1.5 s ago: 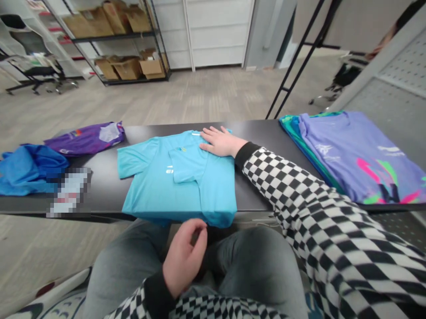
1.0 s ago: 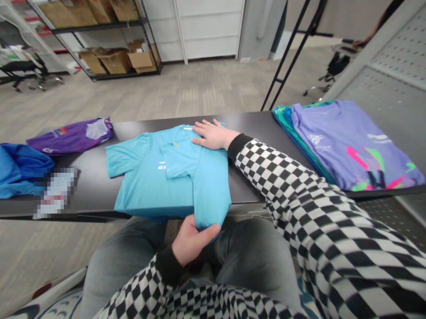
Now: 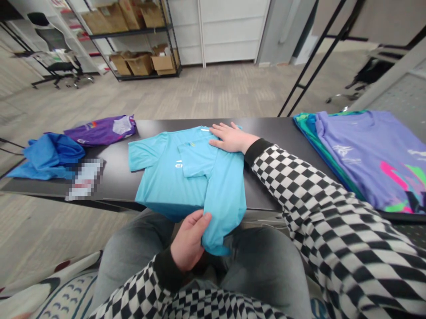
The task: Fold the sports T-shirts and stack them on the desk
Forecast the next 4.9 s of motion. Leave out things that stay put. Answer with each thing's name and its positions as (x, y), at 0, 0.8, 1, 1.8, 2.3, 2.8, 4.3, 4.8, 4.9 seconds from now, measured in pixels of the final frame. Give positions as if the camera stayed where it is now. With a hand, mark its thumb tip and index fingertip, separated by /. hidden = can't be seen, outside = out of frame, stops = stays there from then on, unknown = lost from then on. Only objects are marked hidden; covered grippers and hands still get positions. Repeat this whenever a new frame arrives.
left hand: (210, 213)/(216, 221) (216, 213)/(215, 217) (205, 214)/(205, 215) (208, 217)/(205, 225) (214, 226)/(213, 232) (224, 235)/(231, 223) (215, 235)/(217, 221) (212, 209)/(210, 220) (210, 209)/(209, 218)

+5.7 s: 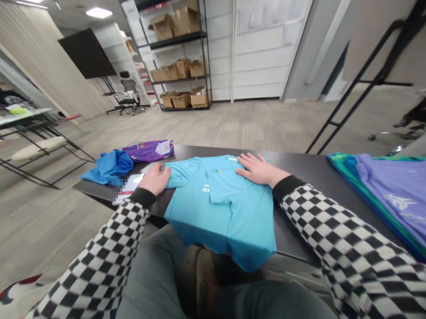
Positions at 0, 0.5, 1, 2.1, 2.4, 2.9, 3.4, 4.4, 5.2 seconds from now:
turquoise sports T-shirt: (218, 204) (218, 203) (243, 215) (237, 203) (237, 204) (236, 204) (235, 205) (233, 201) (235, 210)
left hand: (170, 169)/(166, 169) (180, 153)/(176, 157) (284, 179)/(273, 172) (221, 155)/(221, 158) (226, 156)/(221, 159) (224, 153)/(218, 157) (226, 153)/(222, 157) (210, 151)/(213, 149) (221, 249)/(229, 246)
right hand: (236, 170)/(236, 158) (235, 172)/(238, 157) (243, 168)/(236, 159) (259, 179)/(269, 180) (259, 177)/(269, 179) (259, 183)/(272, 185) (261, 179)/(272, 184) (250, 168)/(251, 165) (225, 190)/(221, 174)

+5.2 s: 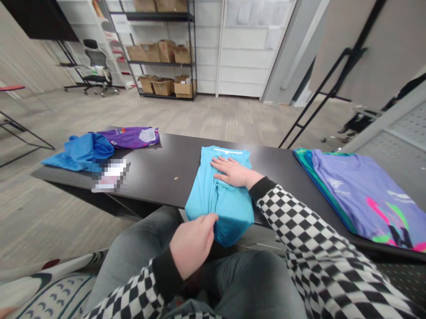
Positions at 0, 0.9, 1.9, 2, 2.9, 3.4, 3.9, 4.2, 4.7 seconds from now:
left hand: (209, 225)/(216, 223) (195, 186)/(190, 190) (220, 242)/(218, 235) (220, 240)/(214, 229) (220, 244)/(217, 253) (209, 242)/(203, 252) (206, 236)/(200, 249) (214, 251)/(206, 264) (216, 262)/(208, 266)
right hand: (213, 176)/(209, 163) (218, 177)/(216, 160) (224, 193)/(216, 193) (223, 193)/(212, 192) (225, 192)/(227, 194) (223, 191)/(216, 190) (221, 189)/(217, 192) (222, 187)/(220, 191) (222, 171)/(218, 171)

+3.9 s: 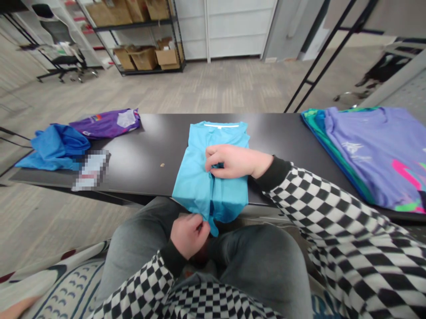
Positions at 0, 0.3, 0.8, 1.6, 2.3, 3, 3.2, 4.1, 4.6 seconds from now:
turquoise sports T-shirt: (212, 176) (212, 178) (215, 174) (215, 170) (213, 170) (216, 171) (217, 170) (220, 167) (214, 178)
left hand: (203, 220)/(199, 233) (213, 234)/(205, 247) (215, 245)/(208, 248) (210, 135)/(207, 123) (198, 123)/(196, 124) (200, 122)/(197, 124) (201, 119)/(198, 120) (198, 127)/(194, 117) (180, 198)/(191, 185)
right hand: (212, 171)/(209, 175) (214, 169)/(211, 174) (213, 150)/(209, 151) (226, 131)/(228, 119) (242, 124)/(245, 127) (242, 125)/(242, 123) (242, 120)/(241, 119) (250, 113)/(251, 110) (256, 227)/(254, 222)

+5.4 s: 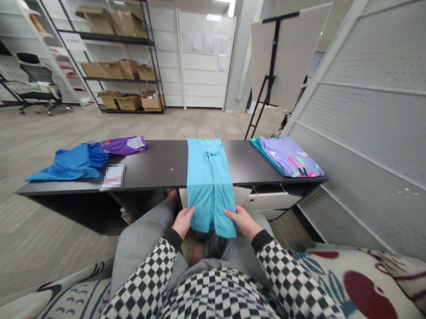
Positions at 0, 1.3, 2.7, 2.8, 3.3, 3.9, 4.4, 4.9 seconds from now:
turquoise sports T-shirt: (210, 184) (210, 189) (207, 156) (208, 161) (215, 158) (208, 167) (210, 159) (210, 166)
left hand: (198, 205)/(198, 209) (183, 242)/(202, 218) (198, 190)/(203, 174) (197, 187)/(202, 180) (189, 149)/(189, 150) (195, 138)/(193, 136) (199, 159)/(201, 151) (194, 188)/(204, 185)
right hand: (224, 211)/(223, 207) (251, 244)/(239, 211) (223, 188)/(217, 173) (224, 186)/(218, 178) (238, 154)/(239, 154) (222, 139)/(224, 138) (224, 165)/(219, 159) (227, 187)/(220, 185)

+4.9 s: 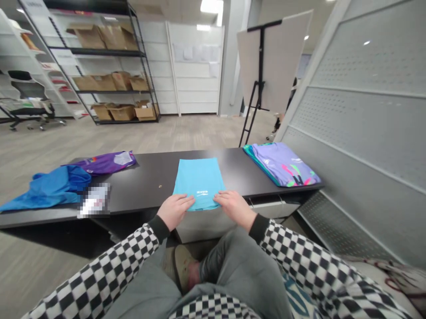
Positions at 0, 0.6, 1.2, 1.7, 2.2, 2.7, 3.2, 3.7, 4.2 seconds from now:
turquoise sports T-shirt: (199, 183) (283, 224) (296, 165) (282, 168) (278, 169) (277, 168) (279, 162) stops
left hand: (184, 206)/(195, 201) (250, 186)/(265, 192) (286, 151)/(286, 152) (261, 146)/(261, 145) (260, 140)/(261, 141) (263, 152)/(257, 147) (242, 159)/(240, 155) (179, 167)/(176, 162) (148, 158)/(142, 155)
right hand: (219, 203)/(211, 201) (319, 191)/(308, 192) (310, 144)/(311, 145) (278, 143)/(282, 146) (275, 142)/(277, 144) (283, 153)/(286, 153) (317, 194)/(321, 193) (236, 172)/(234, 164) (210, 170)/(208, 168)

